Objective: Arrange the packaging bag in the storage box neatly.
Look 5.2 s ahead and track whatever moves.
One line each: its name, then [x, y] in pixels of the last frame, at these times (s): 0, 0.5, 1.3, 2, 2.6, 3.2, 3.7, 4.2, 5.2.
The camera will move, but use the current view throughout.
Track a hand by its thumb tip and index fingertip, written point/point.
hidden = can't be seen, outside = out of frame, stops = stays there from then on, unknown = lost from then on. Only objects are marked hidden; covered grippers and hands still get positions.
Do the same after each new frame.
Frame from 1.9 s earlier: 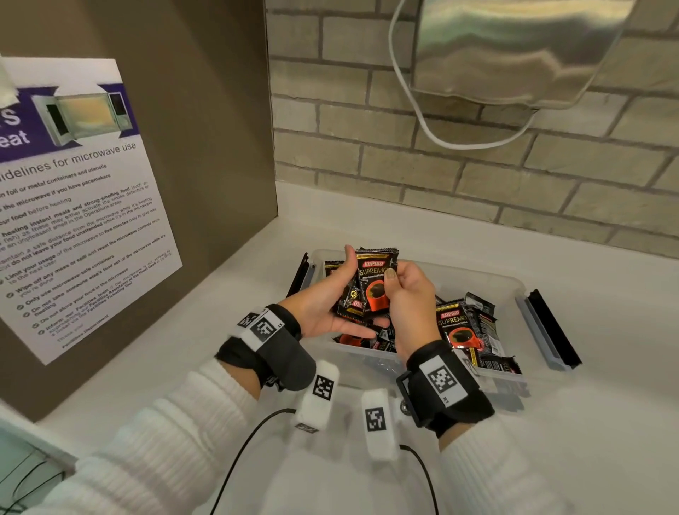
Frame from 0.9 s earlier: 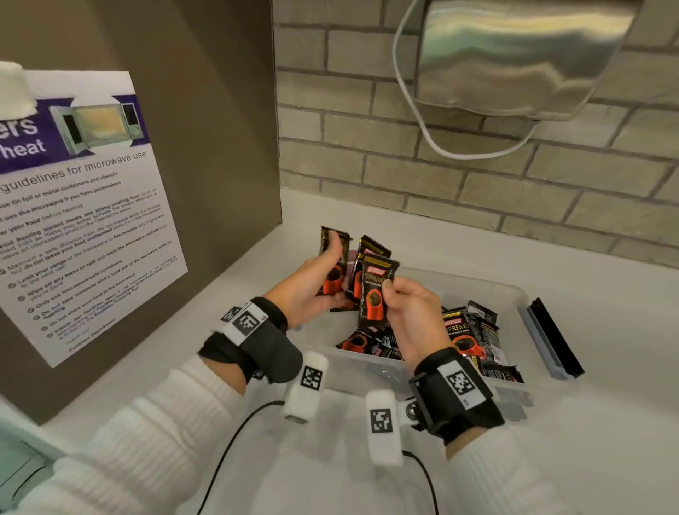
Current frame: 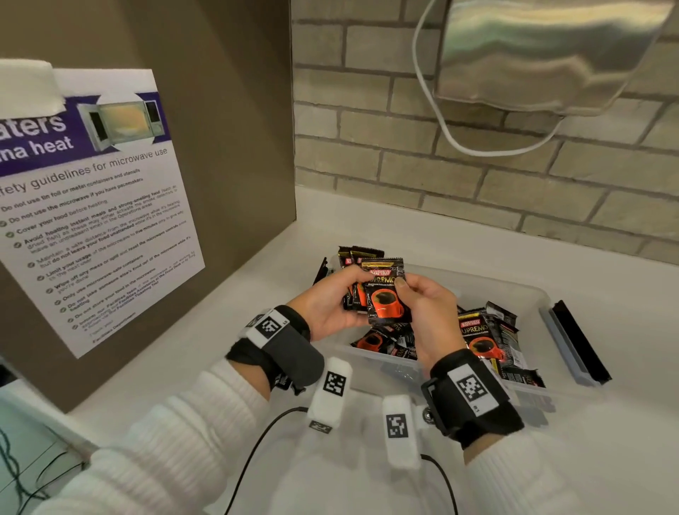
stack of black coffee sachets: [377, 288] [379, 274] [375, 274] [372, 272] [358, 272] [351, 272] [365, 261] [353, 266] [357, 259]
left hand: [373, 276]/[385, 273] [367, 272]/[370, 257] [378, 276]/[372, 257] [359, 262]/[354, 245] [375, 251]/[373, 257] [354, 244]/[382, 253] [314, 228]/[368, 248] [332, 237]/[370, 251] [328, 235]/[368, 251]
right hand: [398, 280]/[388, 274] [408, 274]/[404, 268] [392, 282]/[380, 283] [398, 270]/[387, 266] [372, 259]/[364, 259] [360, 251]/[362, 257] [398, 263]/[406, 234] [362, 269]/[366, 233] [374, 259]/[379, 219]

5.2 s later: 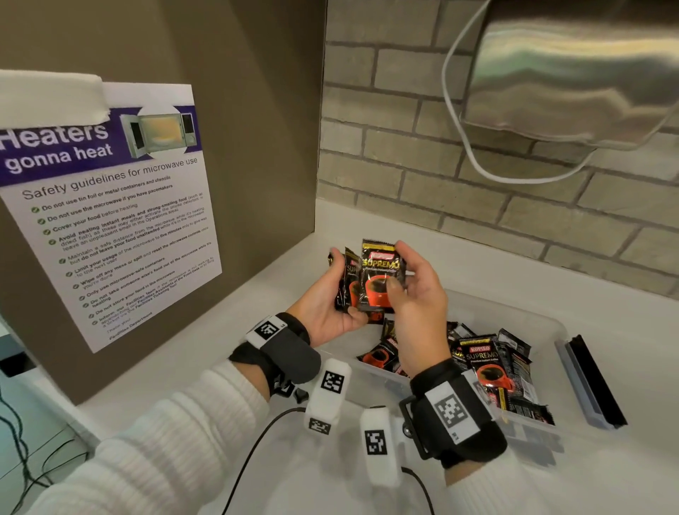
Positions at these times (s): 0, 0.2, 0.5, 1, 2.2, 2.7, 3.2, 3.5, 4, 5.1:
stack of black coffee sachets: [371, 278] [363, 285] [365, 285] [366, 282] [374, 305] [371, 306] [396, 294] [396, 283] [403, 270] [364, 296]
left hand: [344, 252]/[383, 270] [339, 245]/[389, 278] [342, 245]/[390, 277] [330, 246]/[387, 273] [390, 257]/[411, 292] [403, 295]/[406, 329] [395, 313]/[407, 296] [399, 311]/[401, 280] [395, 289]/[391, 246] [352, 312]/[341, 283]
right hand: [389, 281]/[396, 241] [374, 288]/[380, 250] [373, 286]/[380, 249] [380, 287]/[389, 250] [343, 334]/[385, 252] [349, 331]/[373, 269] [366, 314]/[434, 237] [392, 296]/[392, 282] [400, 263]/[400, 244] [372, 302]/[367, 279]

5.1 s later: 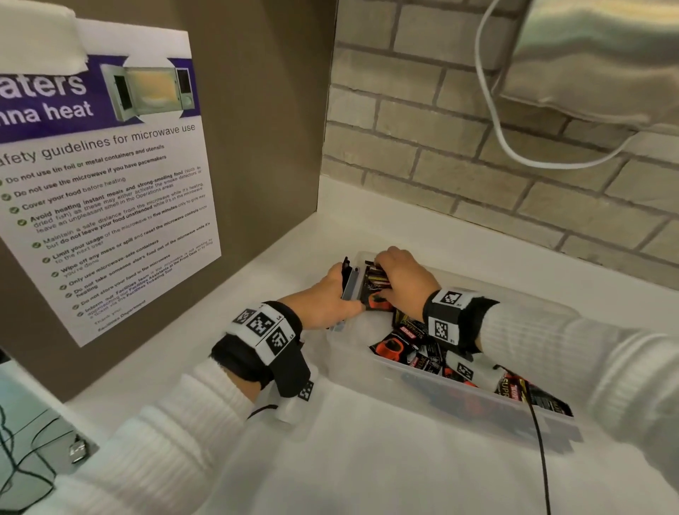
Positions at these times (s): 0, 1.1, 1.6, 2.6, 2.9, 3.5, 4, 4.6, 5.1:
stack of black coffee sachets: [376, 286] [378, 287] [377, 286] [380, 281] [379, 288] [380, 286] [381, 285] [386, 287] [393, 288]
left hand: [367, 305]/[353, 271] [370, 304]/[353, 267] [371, 304]/[353, 265] [371, 302]/[354, 265] [369, 302]/[353, 264] [372, 302]/[355, 267] [371, 276]/[375, 283] [370, 275]/[373, 280] [373, 285]/[384, 289]
right hand: [385, 292]/[378, 267] [382, 285]/[404, 281] [378, 297]/[393, 302] [376, 342]/[377, 318] [387, 277]/[384, 270] [372, 280]/[392, 288] [391, 302]/[390, 302] [401, 307]/[394, 304] [427, 322]/[419, 303]

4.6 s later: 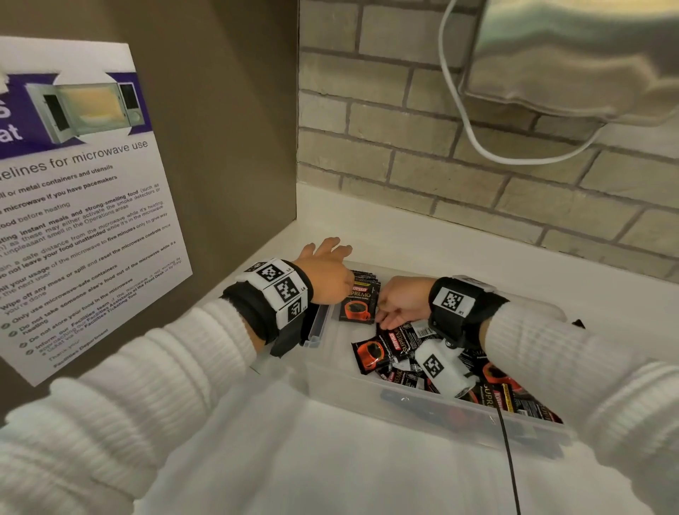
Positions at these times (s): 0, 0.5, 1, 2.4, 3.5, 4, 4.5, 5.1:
bunch of black coffee sachets: hidden [393, 346] [393, 358] [404, 307] [402, 277] [406, 275] [408, 304] [412, 294]
left hand: [348, 284]/[352, 289] [349, 295]/[362, 299] [350, 294]/[363, 283] [409, 297]/[411, 294] [394, 271]/[395, 262] [410, 271]/[414, 265] [390, 254]/[397, 262] [409, 293]/[402, 282]
right hand: [382, 314]/[376, 311] [408, 330]/[401, 309] [415, 369]/[394, 335] [414, 305]/[418, 289] [442, 306]/[470, 285] [437, 286]/[421, 274] [453, 311]/[447, 311] [437, 307]/[447, 281]

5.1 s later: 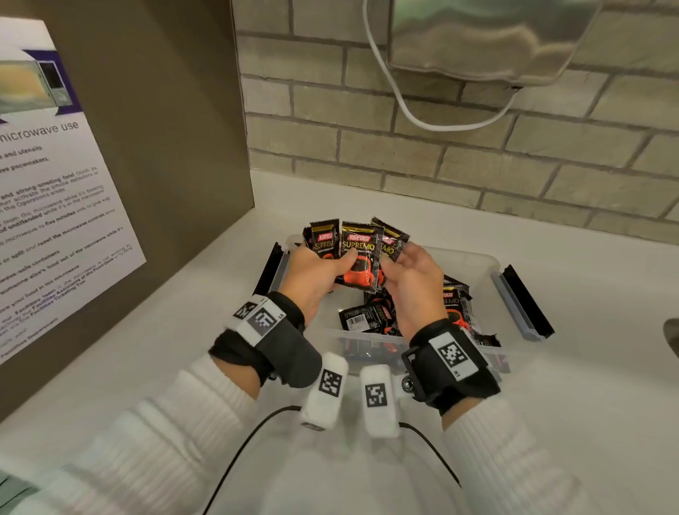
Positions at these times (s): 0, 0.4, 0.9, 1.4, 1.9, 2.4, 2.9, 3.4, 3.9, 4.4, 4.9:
bunch of black coffee sachets: [358, 253] [355, 257] [357, 258] [358, 265] [340, 276] [346, 277] [350, 262] [314, 254] [318, 281] [309, 290] [313, 293]
left hand: [356, 252]/[349, 244] [357, 253]/[341, 234] [354, 258]/[356, 243] [368, 240]/[365, 247] [353, 229]/[375, 253] [355, 230]/[379, 254] [361, 266]/[370, 258] [310, 256]/[311, 232] [289, 266]/[285, 261] [291, 268]/[282, 254] [292, 269]/[289, 261]
right hand: [381, 262]/[389, 239] [376, 248]/[362, 244] [381, 263]/[371, 246] [366, 264]/[359, 245] [339, 288]/[366, 206] [326, 306]/[347, 227] [337, 292]/[355, 233] [318, 258]/[313, 248] [337, 262]/[328, 270] [308, 278]/[314, 278] [297, 281]/[317, 278]

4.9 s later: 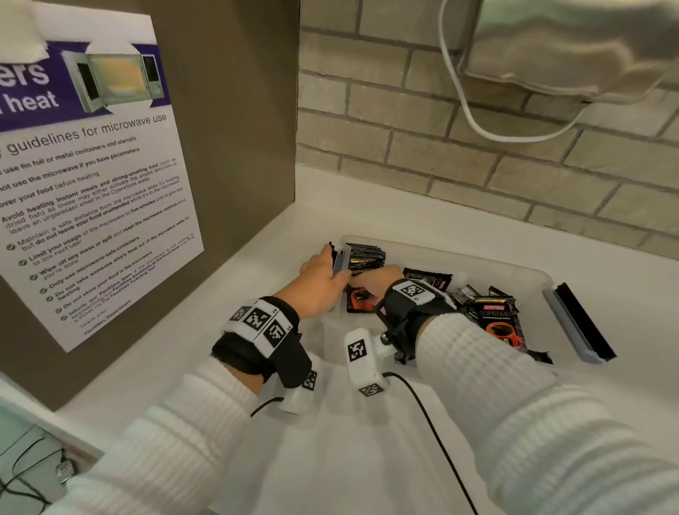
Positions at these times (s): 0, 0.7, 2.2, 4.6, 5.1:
bunch of black coffee sachets: [361, 294] [363, 293] [373, 260] [363, 291] [364, 281]
left hand: [347, 269]/[341, 261] [349, 268]/[342, 261] [362, 260]/[353, 271] [348, 266]/[340, 249] [340, 271]/[340, 252]
right hand: [347, 281]/[363, 279] [367, 271]/[369, 272] [374, 228]/[374, 245] [354, 279]/[355, 276] [367, 256]/[369, 265]

